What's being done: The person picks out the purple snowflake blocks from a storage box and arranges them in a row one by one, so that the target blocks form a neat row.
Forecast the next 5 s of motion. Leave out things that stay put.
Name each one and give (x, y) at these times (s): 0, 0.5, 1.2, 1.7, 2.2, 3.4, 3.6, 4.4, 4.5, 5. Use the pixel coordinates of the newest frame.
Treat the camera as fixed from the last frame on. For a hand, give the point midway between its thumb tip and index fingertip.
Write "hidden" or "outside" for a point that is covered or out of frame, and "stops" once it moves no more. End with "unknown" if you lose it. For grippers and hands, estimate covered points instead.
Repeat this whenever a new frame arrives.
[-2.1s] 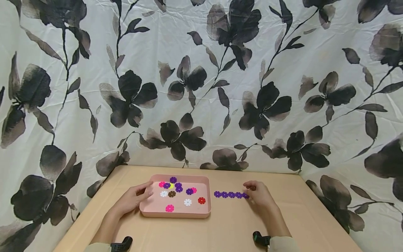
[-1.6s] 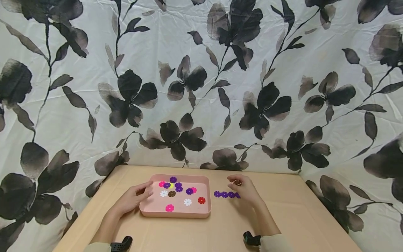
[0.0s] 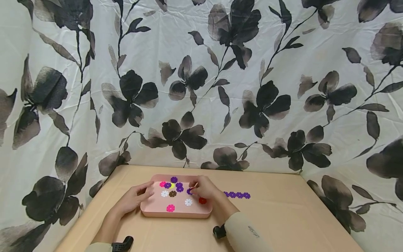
purple snowflake block: (190, 192) (191, 189) (192, 190) (191, 192) (196, 190) (240, 179) (244, 180) (255, 194) stops
right hand: (188, 191) (188, 191) (189, 192) (188, 194) (193, 191) (240, 180) (245, 182) (255, 196) stops

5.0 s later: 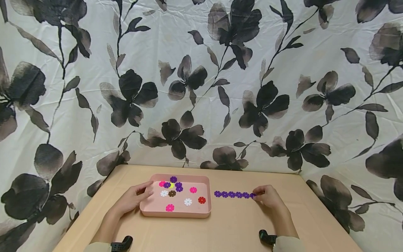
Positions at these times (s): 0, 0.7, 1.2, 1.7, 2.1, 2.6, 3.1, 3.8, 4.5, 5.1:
purple snowflake block: (179, 189) (179, 189) (179, 189) (179, 189) (179, 189) (180, 188) (180, 190) (181, 192) (184, 188) (205, 181)
right hand: (253, 197) (225, 182) (203, 182) (185, 185) (176, 190) (175, 192) (176, 194) (177, 196) (182, 190) (204, 181)

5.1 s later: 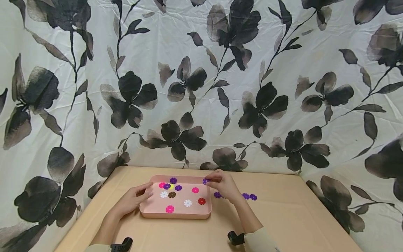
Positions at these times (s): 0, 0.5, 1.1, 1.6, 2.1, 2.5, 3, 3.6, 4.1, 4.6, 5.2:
purple snowflake block: (205, 181) (227, 179) (252, 184) (260, 193) (260, 195) stops
right hand: (205, 182) (228, 179) (253, 185) (261, 195) (261, 196) (262, 196) (236, 183) (193, 185) (180, 184) (175, 191) (176, 195)

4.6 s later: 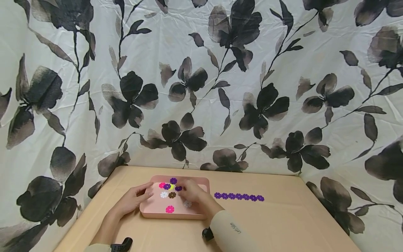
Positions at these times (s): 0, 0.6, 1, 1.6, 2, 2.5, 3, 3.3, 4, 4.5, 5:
purple snowflake block: (178, 188) (178, 193) (177, 193) (177, 196) (177, 197) (182, 197) (197, 187) (213, 185) (236, 181) (254, 182) (265, 190)
right hand: (175, 191) (176, 195) (177, 195) (175, 198) (176, 200) (180, 200) (196, 188) (212, 185) (236, 182) (255, 182) (266, 191)

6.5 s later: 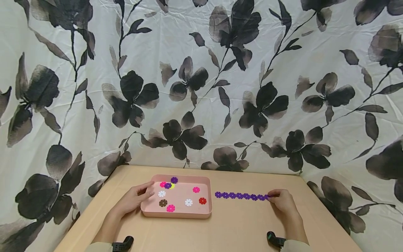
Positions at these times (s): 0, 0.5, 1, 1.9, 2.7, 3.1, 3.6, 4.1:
right hand: (269, 198) (262, 190) (249, 178) (197, 177) (173, 182) (170, 184) (171, 187) (172, 190)

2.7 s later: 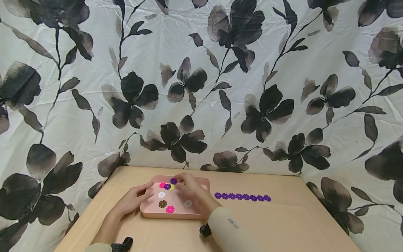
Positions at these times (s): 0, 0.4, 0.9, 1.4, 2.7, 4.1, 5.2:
purple snowflake block: (174, 181) (174, 182) (175, 187) (175, 187) (177, 192) (205, 180) (240, 177)
right hand: (173, 183) (170, 185) (171, 188) (172, 191) (174, 194) (204, 180) (242, 178)

